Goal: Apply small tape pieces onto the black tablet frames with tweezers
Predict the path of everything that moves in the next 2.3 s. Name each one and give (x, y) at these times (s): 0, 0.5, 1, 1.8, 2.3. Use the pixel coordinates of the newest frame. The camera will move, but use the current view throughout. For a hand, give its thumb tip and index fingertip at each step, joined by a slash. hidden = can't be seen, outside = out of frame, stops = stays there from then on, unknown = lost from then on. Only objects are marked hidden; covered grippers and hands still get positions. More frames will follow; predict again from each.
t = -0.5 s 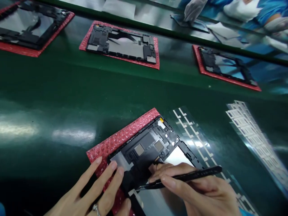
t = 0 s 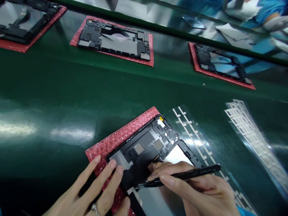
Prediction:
black tweezers: (181, 176) (180, 177) (181, 177) (187, 187) (189, 184)
small L-shaped tape piece: (134, 193) (134, 193) (136, 195) (142, 199) (142, 196)
left hand: (111, 209)/(129, 197) (111, 205)/(127, 191) (113, 202)/(131, 188) (116, 203)/(134, 187) outside/(135, 187)
right hand: (162, 173)/(162, 174) (160, 173)/(161, 173) (161, 176)/(161, 175) (167, 183)/(168, 185) (167, 181)/(171, 184)

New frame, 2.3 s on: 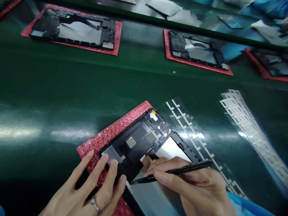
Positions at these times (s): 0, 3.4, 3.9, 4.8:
black tweezers: (173, 172) hidden hidden outside
black tablet frame on red bubble wrap: (148, 168) (5, 19) stops
black tablet frame on red bubble wrap: (74, 29) hidden hidden (162, 146)

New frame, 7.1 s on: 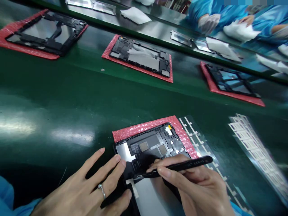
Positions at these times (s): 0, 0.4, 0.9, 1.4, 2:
black tweezers: (175, 167) (175, 167) (176, 167) (179, 168) (192, 170)
small L-shaped tape piece: (133, 186) (133, 185) (135, 185) (135, 184) (139, 189)
left hand: (118, 209)/(132, 191) (117, 211)/(132, 193) (116, 211)/(134, 192) (122, 213)/(131, 183) outside/(137, 182)
right hand: (159, 167)/(159, 169) (160, 166)/(160, 168) (160, 166)/(160, 169) (161, 167)/(161, 167) (171, 166)/(172, 165)

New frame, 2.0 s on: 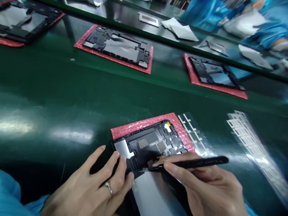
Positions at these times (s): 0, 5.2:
black tweezers: (184, 164) outside
left hand: (128, 209)/(133, 177) outside
right hand: (165, 161)/(166, 159) outside

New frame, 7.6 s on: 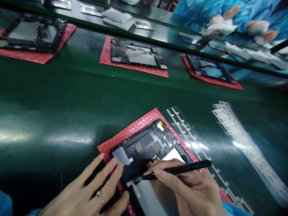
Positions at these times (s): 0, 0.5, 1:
left hand: (113, 212)/(128, 194) (115, 209)/(127, 188) (116, 201)/(132, 185)

